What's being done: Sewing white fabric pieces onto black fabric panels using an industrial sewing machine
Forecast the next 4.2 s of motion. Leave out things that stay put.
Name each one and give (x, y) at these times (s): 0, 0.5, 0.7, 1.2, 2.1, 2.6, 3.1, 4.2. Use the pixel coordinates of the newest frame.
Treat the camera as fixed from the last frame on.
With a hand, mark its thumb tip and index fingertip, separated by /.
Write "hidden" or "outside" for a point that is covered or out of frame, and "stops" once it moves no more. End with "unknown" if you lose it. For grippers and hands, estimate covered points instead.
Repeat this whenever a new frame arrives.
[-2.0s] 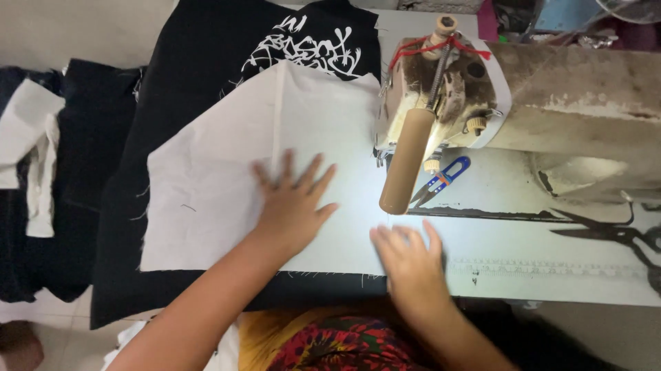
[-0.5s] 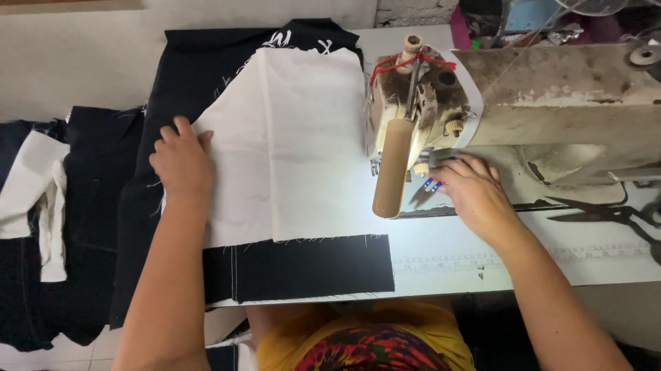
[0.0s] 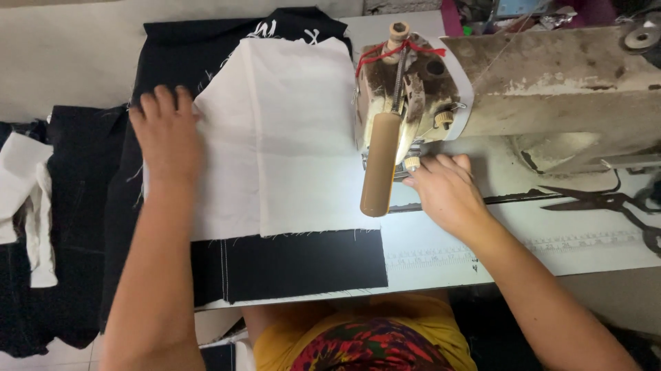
black fabric panel with white pocket lining: (258, 149) (255, 155) (255, 155) (254, 154) (254, 155) (253, 154) (251, 155) (246, 142)
left hand: (194, 109)/(187, 100) (355, 223)/(357, 223) (367, 234)/(361, 228) (349, 218)/(353, 215) (353, 229)/(365, 227) (353, 229)/(363, 228) (387, 248)/(371, 229) (341, 200)/(354, 189)
right hand: (408, 182)/(415, 177) (396, 193)/(398, 194) (396, 193)/(399, 192) (401, 192)/(406, 193) (407, 201)/(402, 209) (413, 203)/(398, 206) (412, 197)/(382, 193) (412, 190)/(392, 190)

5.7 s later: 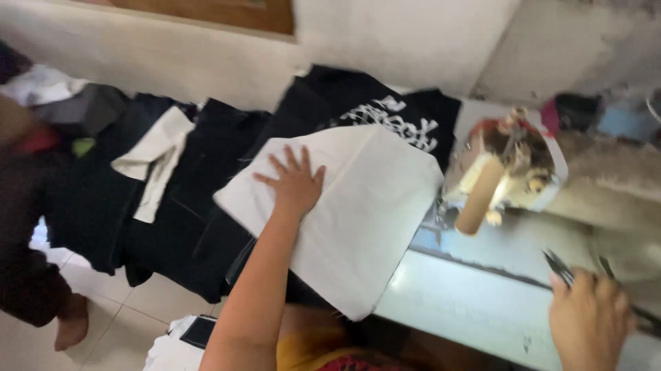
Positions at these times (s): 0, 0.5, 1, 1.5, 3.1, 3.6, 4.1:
black fabric panel with white pocket lining: (328, 201) (322, 171) (342, 203) (346, 259) outside (467, 304) (462, 297)
blue thread snips: (562, 271) (553, 270) (559, 268) (580, 294) (580, 294) hidden hidden
left hand: (322, 165)/(302, 148) (288, 120)/(279, 118) (433, 250)/(427, 283) (264, 284)/(287, 263) (282, 319)/(278, 314) (387, 193)/(381, 202) (397, 214)/(392, 208)
right hand: (550, 274)/(574, 273) (552, 253)/(567, 249) (552, 275)/(572, 270) (426, 229)/(394, 212) (656, 314)/outside (487, 275)/(515, 250) (478, 242)/(481, 236)

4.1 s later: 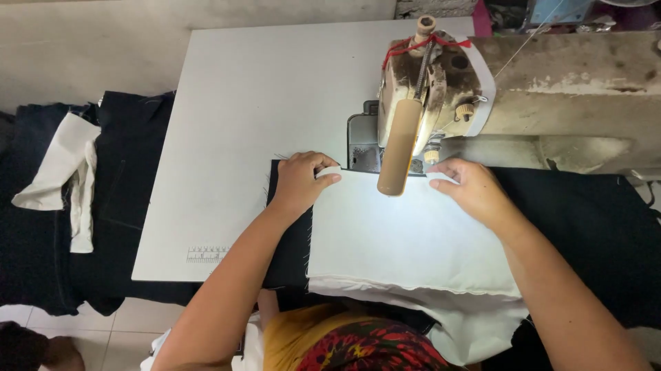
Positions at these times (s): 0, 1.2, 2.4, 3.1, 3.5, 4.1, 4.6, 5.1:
black fabric panel with white pocket lining: (423, 242) (429, 256) (450, 242) (451, 240) (441, 240) (306, 252) (282, 233) (281, 231)
left hand: (340, 176)/(335, 170) (366, 226)/(360, 190) (385, 197)/(376, 173) (385, 192)/(377, 170) (282, 326)/(282, 308) (193, 209)/(197, 213) (221, 191)/(181, 169) (274, 179)/(294, 154)
right hand: (430, 182)/(433, 173) (484, 200)/(498, 200) (633, 157)/(646, 188) unknown

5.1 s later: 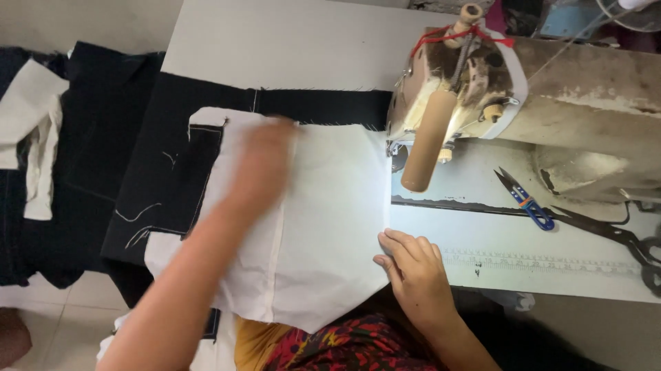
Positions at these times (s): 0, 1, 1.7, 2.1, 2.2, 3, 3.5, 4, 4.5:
black fabric panel with white pocket lining: (277, 211) (274, 201) (281, 197) (286, 197) (286, 198) (278, 180) (283, 187) (282, 189) (284, 194)
left hand: (273, 156)/(296, 132) (376, 195)/(389, 172) (225, 173)/(219, 145) (226, 184)/(211, 155) (222, 185)/(215, 158) (222, 143)/(214, 124) (189, 169)/(193, 159) (199, 174)/(195, 162) (194, 176)/(195, 162)
right hand: (377, 258)/(380, 238) (380, 244)/(379, 235) (409, 256)/(386, 229) (407, 244)/(393, 236) (406, 244)/(393, 238) (388, 217)/(383, 214) (386, 255)/(384, 257) (353, 330)/(349, 305) (382, 255)/(357, 234)

